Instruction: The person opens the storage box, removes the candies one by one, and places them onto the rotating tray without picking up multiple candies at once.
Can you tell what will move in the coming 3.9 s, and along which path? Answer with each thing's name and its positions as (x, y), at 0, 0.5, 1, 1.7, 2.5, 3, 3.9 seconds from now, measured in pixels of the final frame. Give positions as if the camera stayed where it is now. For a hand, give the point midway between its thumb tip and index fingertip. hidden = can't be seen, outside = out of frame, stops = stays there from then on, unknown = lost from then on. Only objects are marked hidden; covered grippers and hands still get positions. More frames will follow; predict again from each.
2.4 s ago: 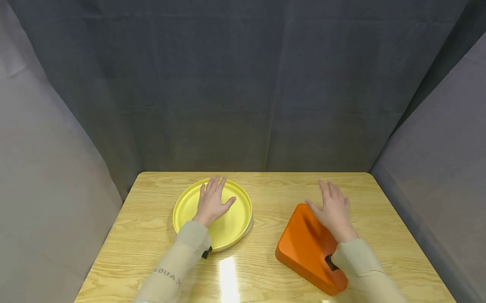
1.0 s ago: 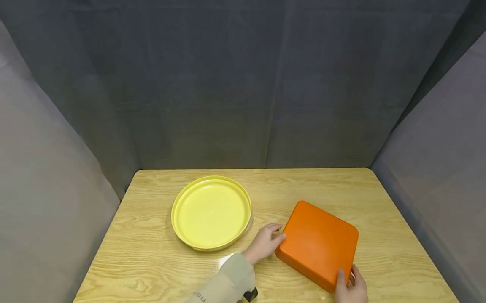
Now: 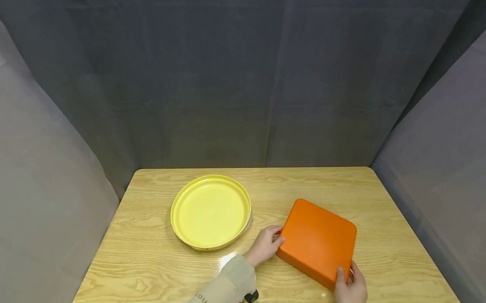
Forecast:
orange square lid: (317, 237) (311, 227) (303, 216) (295, 211) stops
orange square storage box: (316, 243) (310, 233) (302, 222) (295, 216) stops
left hand: (291, 230) (286, 225) (280, 221) (275, 220) (273, 220) (272, 215) (273, 195)
right hand: (353, 262) (347, 247) (337, 229) (328, 219) (327, 219) (325, 216) (321, 194)

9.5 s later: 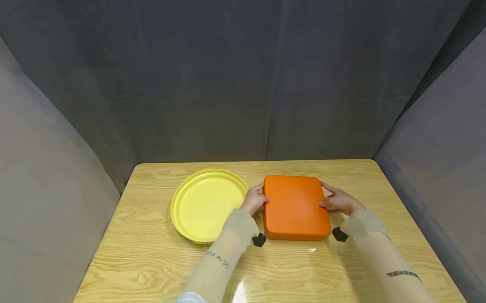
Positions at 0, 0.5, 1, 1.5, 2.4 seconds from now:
orange square lid: (296, 205) (297, 206) (299, 204) (302, 201) (321, 203)
left hand: (273, 189) (274, 190) (275, 189) (279, 191) (299, 198)
right hand: (324, 191) (325, 192) (327, 190) (331, 191) (349, 195)

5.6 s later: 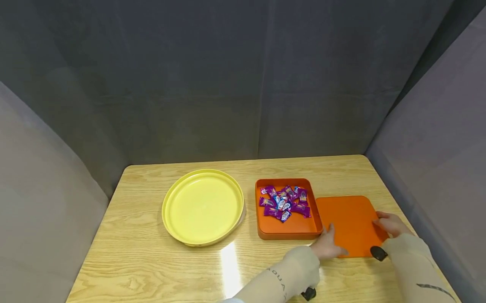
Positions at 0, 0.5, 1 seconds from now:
left hand: (345, 234) (346, 236) (352, 227)

